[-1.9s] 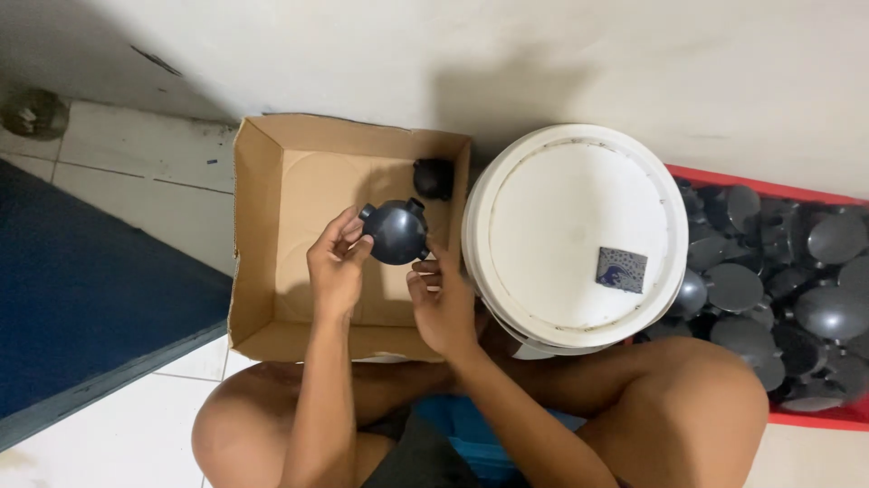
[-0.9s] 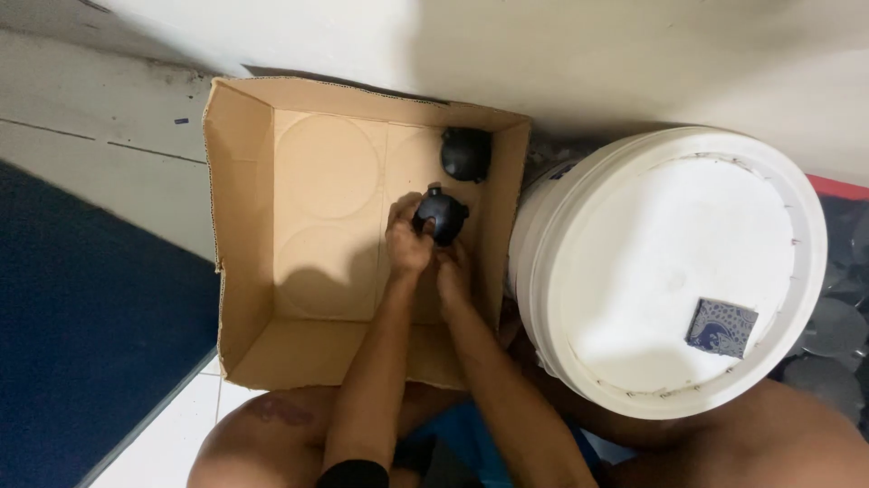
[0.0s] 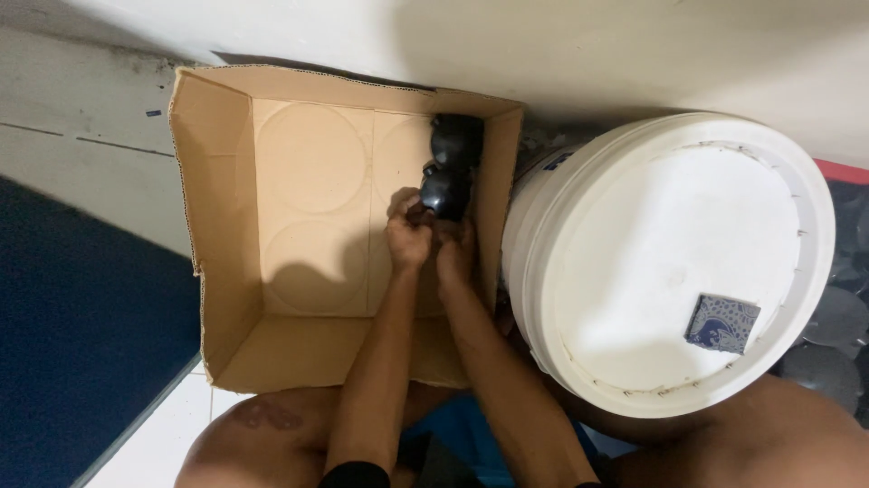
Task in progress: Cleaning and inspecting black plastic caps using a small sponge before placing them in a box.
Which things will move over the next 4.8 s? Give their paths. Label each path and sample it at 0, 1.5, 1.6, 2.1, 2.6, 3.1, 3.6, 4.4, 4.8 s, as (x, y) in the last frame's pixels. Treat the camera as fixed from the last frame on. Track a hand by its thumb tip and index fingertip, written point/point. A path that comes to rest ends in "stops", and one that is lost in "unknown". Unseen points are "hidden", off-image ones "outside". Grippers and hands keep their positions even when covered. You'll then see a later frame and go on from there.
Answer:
round black plastic cap: (819, 373) (819, 373) (819, 373) (819, 373) (819, 373) (819, 373) (819, 373) (837, 366) outside
left hand: (432, 206)/(421, 194) (427, 209)/(423, 193) (428, 215)/(421, 197) (431, 237)/(427, 212) (450, 276)/(446, 243) (634, 403)/(662, 375) outside (865, 390)/(853, 342) outside
right hand: (442, 219)/(466, 211) (441, 228)/(463, 222) (434, 227)/(458, 221) (441, 243)/(456, 220) (463, 299)/(471, 257) (668, 456)/(681, 382) outside outside outside

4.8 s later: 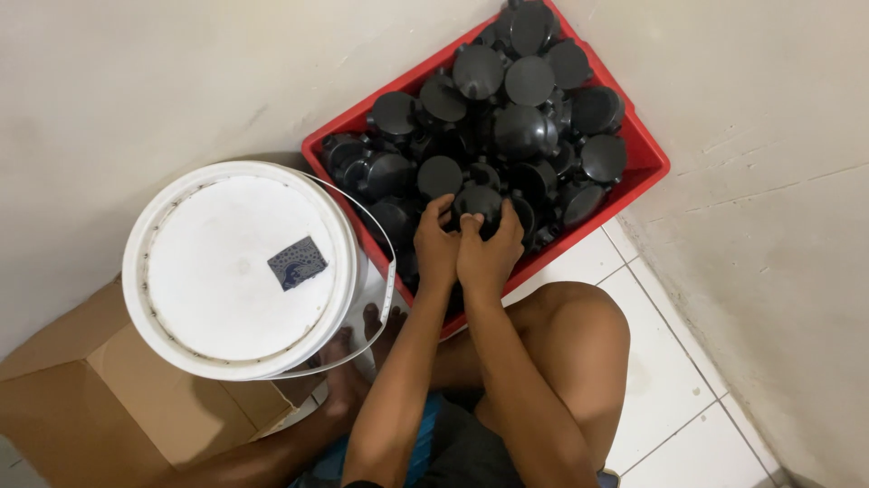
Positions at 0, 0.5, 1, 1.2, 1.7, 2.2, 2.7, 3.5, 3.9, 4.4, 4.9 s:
round black plastic cap: (478, 210) (336, 255) (233, 306) (242, 303) (239, 304) (243, 300) (250, 298) (242, 291) stops
open cardboard box: (143, 400) (143, 400) (143, 400) (143, 400) (143, 400) (143, 400) (143, 400) (143, 400) (150, 394) (159, 382) (144, 399)
left hand: (475, 221)/(450, 193) (337, 293)/(290, 252) (242, 344)/(174, 319) (247, 338)/(185, 313) (243, 338)/(185, 316) (253, 333)/(196, 312) (261, 328)/(201, 310) (128, 409)/(61, 429) outside outside (56, 473)/outside
right hand: (468, 214)/(507, 202) (330, 296)/(353, 245) (264, 339)/(242, 311) (286, 317)/(269, 299) (279, 315)/(262, 304) (288, 319)/(268, 298) (295, 318)/(276, 290) (229, 385)/(216, 383) (239, 440)/(227, 408) (291, 398)/(263, 365) (277, 413)/(244, 381)

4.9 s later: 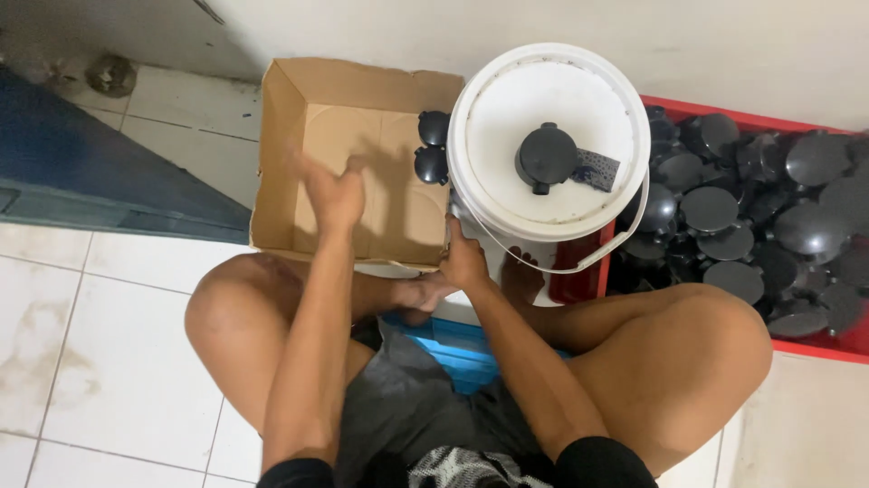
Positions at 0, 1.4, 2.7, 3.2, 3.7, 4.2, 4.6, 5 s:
round black plastic cap: (547, 156) (556, 158) (563, 160) (567, 157) (559, 168) (564, 172) stops
small grey sponge: (595, 171) (597, 170) (606, 171) (613, 164) (615, 163) (583, 178) stops
left hand: (352, 157)/(290, 140) (575, 203)/(552, 119) (569, 202)/(558, 129) (574, 198)/(559, 127) (555, 214)/(550, 137) (568, 191)/(554, 134) (556, 201)/(552, 140) (557, 198)/(555, 142)
right hand: (446, 258)/(447, 216) (609, 196)/(603, 169) (597, 181)/(602, 167) (605, 177)/(605, 163) (634, 178)/(627, 161) (561, 214)/(568, 175) stops

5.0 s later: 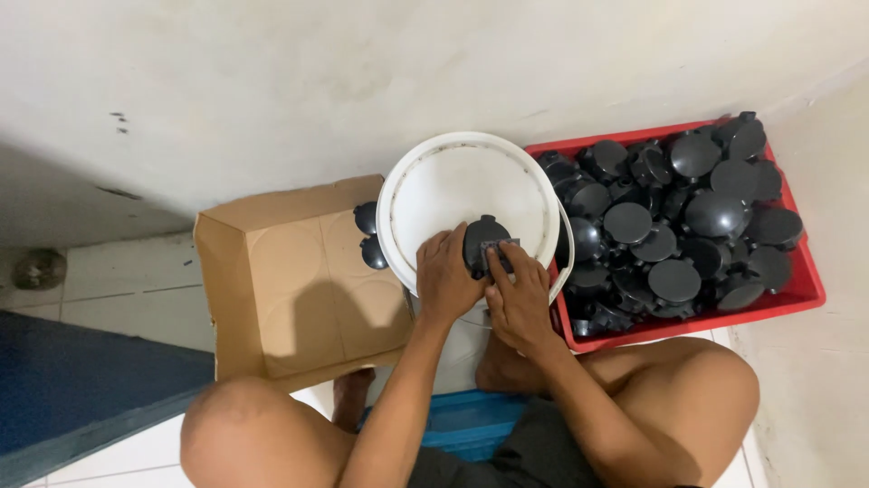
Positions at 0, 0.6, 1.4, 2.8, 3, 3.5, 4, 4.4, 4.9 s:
small grey sponge: (500, 252) (500, 249) hidden (486, 262) (492, 255) (487, 257) (481, 263) (464, 237) (479, 230)
left hand: (484, 270)/(464, 223) (488, 279)/(464, 226) (482, 274)/(456, 215) (475, 277)/(444, 223) (477, 276)/(444, 221) (476, 276)/(445, 224) (471, 277)/(445, 224) (457, 272)/(438, 219) (464, 269)/(437, 214)
right hand: (490, 287)/(489, 250) (490, 280)/(495, 241) (477, 263)/(474, 228) (476, 300)/(483, 261) (478, 283)/(484, 246) (479, 292)/(480, 257) (473, 305)/(473, 267) (453, 269)/(451, 235) (463, 258)/(465, 226)

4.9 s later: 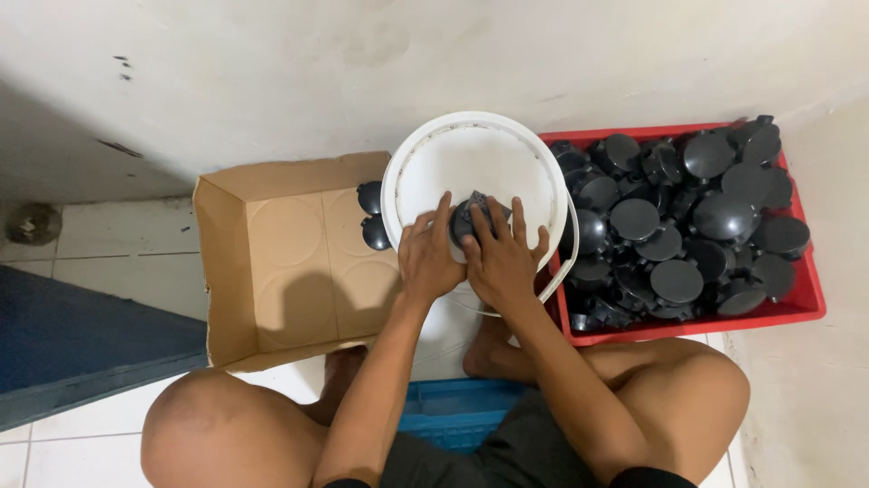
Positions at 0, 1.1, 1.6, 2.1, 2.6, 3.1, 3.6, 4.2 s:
small grey sponge: (487, 210) (488, 242) (469, 217) (485, 206) (495, 227) (484, 241) (467, 223) (471, 212)
left hand: (468, 250)/(445, 191) (475, 259)/(446, 191) (463, 254)/(447, 191) (468, 255)/(449, 192) (483, 261)/(449, 192) (475, 256)/(448, 191) (461, 252)/(449, 193) (461, 249)/(448, 193)
right hand: (468, 238)/(473, 206) (475, 276)/(473, 243) (459, 253)/(460, 219) (470, 232)/(470, 200) (487, 255)/(486, 224) (476, 275)/(472, 242) (460, 255)/(457, 226) (459, 243)/(459, 212)

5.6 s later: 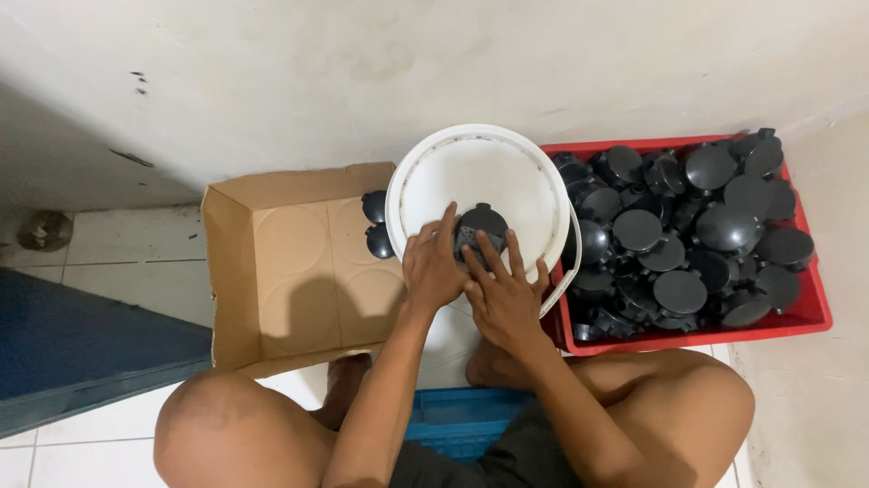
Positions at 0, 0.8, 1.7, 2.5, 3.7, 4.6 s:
small grey sponge: (474, 244) (493, 253) (495, 219) (474, 220) (508, 252) (510, 241)
left hand: (468, 266)/(451, 203) (479, 266)/(453, 201) (478, 267)/(453, 202) (465, 251)/(453, 204) (484, 267)/(474, 211) (472, 253)/(475, 214)
right hand: (466, 283)/(465, 248) (485, 286)/(483, 252) (481, 242)/(484, 214) (459, 250)/(460, 220) (508, 270)/(511, 244) (499, 235)/(510, 233)

